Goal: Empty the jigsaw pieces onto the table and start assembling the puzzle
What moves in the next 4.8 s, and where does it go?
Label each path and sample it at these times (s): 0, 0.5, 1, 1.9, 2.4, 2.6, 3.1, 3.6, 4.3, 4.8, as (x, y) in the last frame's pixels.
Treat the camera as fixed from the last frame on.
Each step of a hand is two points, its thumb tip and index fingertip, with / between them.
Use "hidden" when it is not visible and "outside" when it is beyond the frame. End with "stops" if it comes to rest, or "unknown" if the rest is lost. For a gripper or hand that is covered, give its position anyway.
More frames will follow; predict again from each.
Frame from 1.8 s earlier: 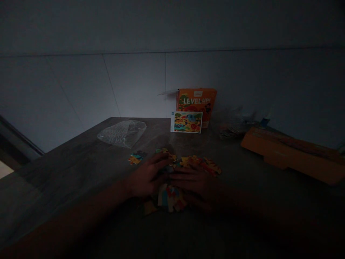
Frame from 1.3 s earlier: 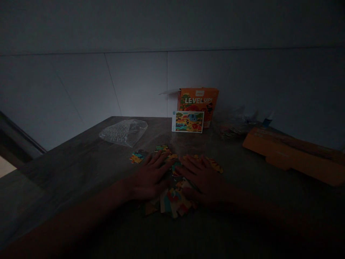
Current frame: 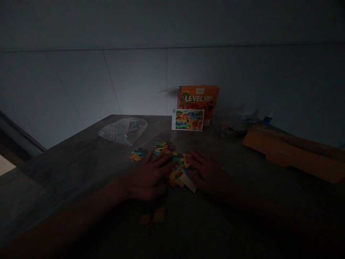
pile of colorful jigsaw pieces: (176, 173) (174, 173) (172, 171) (175, 170) (176, 172) (176, 170) (178, 170) (180, 164) (177, 164) (175, 162)
red and yellow jigsaw piece: hidden hidden hidden hidden hidden hidden hidden (193, 168) (191, 160) (193, 157)
left hand: (166, 187)/(178, 163) (172, 204)/(177, 158) (166, 167)/(163, 146) (166, 174)/(177, 158) (172, 200)/(180, 159) (171, 198)/(179, 154) (152, 157)/(151, 148) (173, 211)/(192, 181) (164, 176)/(181, 167) (165, 166)/(173, 159)
right hand: (189, 171)/(186, 159) (188, 182)/(179, 164) (183, 187)/(179, 164) (188, 176)/(181, 158) (183, 188)/(177, 161) (184, 196)/(173, 173) (221, 171)/(208, 159) (207, 171)/(190, 164) (195, 162)/(186, 154) (195, 162)/(188, 153)

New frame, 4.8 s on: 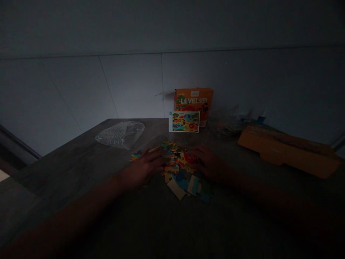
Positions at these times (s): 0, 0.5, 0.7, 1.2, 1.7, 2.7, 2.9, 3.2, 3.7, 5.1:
pile of colorful jigsaw pieces: (172, 164) (166, 158) (165, 157) (166, 154) (165, 154) (168, 155) stops
red and yellow jigsaw piece: (190, 158) (187, 156) (188, 156) (192, 156) (188, 161) (179, 174) (179, 169) (180, 168) (177, 173) (178, 191)
left hand: (162, 169)/(170, 162) (180, 204)/(192, 188) (171, 188)/(181, 182) (168, 178)/(177, 176) (179, 203)/(190, 170) (168, 180)/(175, 161) (165, 178)/(175, 161) (160, 177)/(167, 152) (159, 182)/(162, 148) (165, 194)/(176, 181)
right hand: (191, 163)/(185, 155) (190, 167)/(183, 154) (192, 165)/(186, 152) (191, 161)/(189, 153) (192, 169)/(190, 170) (187, 175)/(189, 179) (188, 169)/(190, 173) (189, 169)/(189, 172) (187, 173)/(189, 178) (189, 195)/(179, 181)

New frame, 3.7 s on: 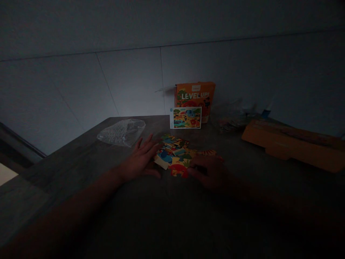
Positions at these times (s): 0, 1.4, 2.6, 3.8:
red and yellow jigsaw piece: (180, 169) (180, 188) (183, 199) (182, 199)
left hand: (161, 178)/(163, 145) (167, 190)/(178, 177) (167, 205)/(169, 192) (168, 188)/(166, 184)
right hand: (189, 170)/(191, 174) (192, 191)/(181, 177) (195, 206)/(187, 192) (191, 195)/(186, 187)

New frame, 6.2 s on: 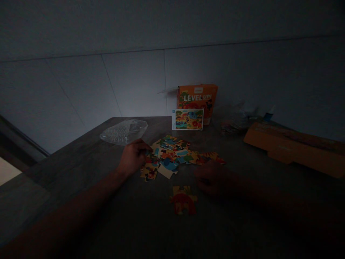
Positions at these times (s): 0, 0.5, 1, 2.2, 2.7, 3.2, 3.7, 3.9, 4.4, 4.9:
left hand: (140, 154)/(152, 152) (159, 155)/(158, 146) (154, 152)/(155, 143) (167, 173)/(174, 158) (169, 182)/(181, 165) (163, 178)/(179, 166) (159, 175)/(175, 166) (158, 175)/(176, 168) stops
right hand: (199, 183)/(206, 185) (200, 183)/(206, 185) (200, 183)/(206, 185) (190, 171)/(186, 156) (190, 175)/(182, 164) (192, 170)/(187, 161) (195, 166)/(192, 152) (199, 162)/(198, 153) (195, 163)/(191, 155) (200, 152)/(196, 149)

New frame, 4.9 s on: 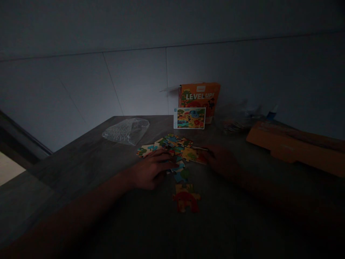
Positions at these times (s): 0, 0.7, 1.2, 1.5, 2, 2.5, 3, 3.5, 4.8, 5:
red and yellow jigsaw piece: (186, 198) (186, 198) (186, 198) (186, 198) (186, 198) (186, 196) (188, 192) (188, 179) (191, 165) (191, 166)
blue and cream jigsaw edge piece: (178, 168) (178, 168) (178, 168) (178, 168) (178, 168) (178, 168) (178, 168) (178, 168) (178, 186) (177, 187)
left hand: (162, 173)/(180, 168) (168, 163)/(174, 156) (168, 165)/(170, 153) (170, 169)/(165, 152) (166, 168)/(166, 154) (168, 166)/(168, 152) (168, 169)/(168, 152) (164, 169)/(168, 152) (175, 204)/(183, 181) (168, 199)/(174, 178)
right hand: (202, 151)/(198, 148) (207, 153)/(198, 145) (200, 157)/(197, 153) (201, 156)/(197, 154) (201, 157)/(197, 154) (193, 192)/(190, 191) (196, 195)/(190, 184) (195, 180)/(190, 173) (194, 170)/(191, 168) (194, 180)/(190, 174)

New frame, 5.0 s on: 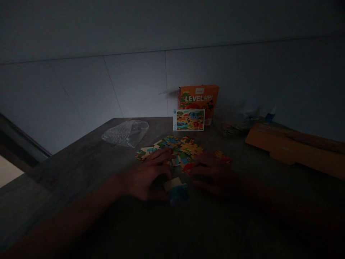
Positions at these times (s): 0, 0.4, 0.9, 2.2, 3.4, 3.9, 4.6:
blue and cream jigsaw edge piece: (176, 190) (183, 195) (186, 197) stops
left hand: (167, 202)/(173, 180) (173, 201)/(177, 187) (174, 199)/(174, 197) (167, 166)/(168, 152) (168, 166)/(172, 152) (167, 166)/(172, 152) (169, 168)/(174, 162)
right hand: (193, 182)/(190, 176) (195, 195)/(196, 194) (200, 200)/(204, 201) (192, 172)/(187, 169) stops

